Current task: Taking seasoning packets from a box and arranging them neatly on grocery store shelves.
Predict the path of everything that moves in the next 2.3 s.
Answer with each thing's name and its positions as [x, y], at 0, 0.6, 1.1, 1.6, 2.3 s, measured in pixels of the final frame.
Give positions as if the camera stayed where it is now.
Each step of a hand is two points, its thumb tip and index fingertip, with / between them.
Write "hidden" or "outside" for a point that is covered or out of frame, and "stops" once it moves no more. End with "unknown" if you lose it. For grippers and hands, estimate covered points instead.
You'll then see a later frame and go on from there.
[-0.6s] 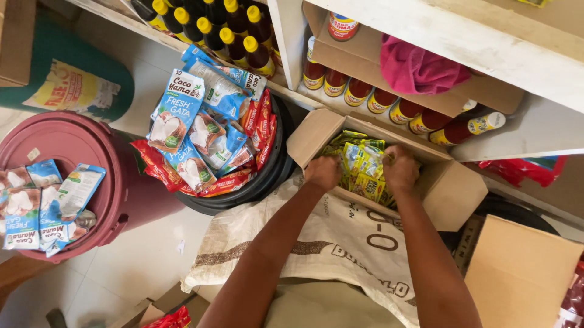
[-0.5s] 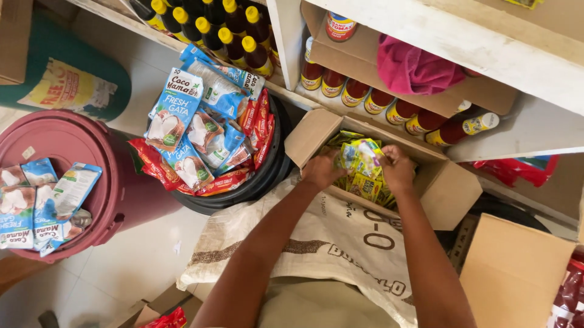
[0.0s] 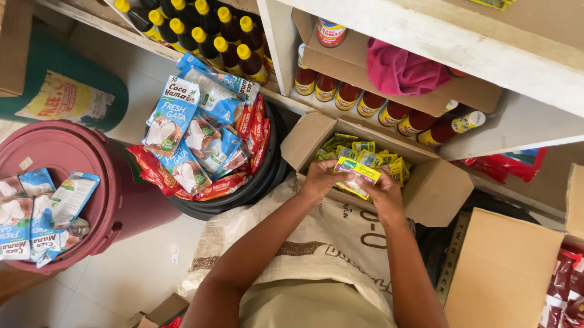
yellow Knorr seasoning packet with purple label: [356, 176] [351, 179] [451, 24] outside outside
left hand: [352, 174]/[352, 169] [330, 168]/[334, 169] [402, 1]/[395, 12] outside outside
right hand: [361, 178]/[362, 169] [369, 173]/[374, 182] [518, 19]/[505, 34] outside outside

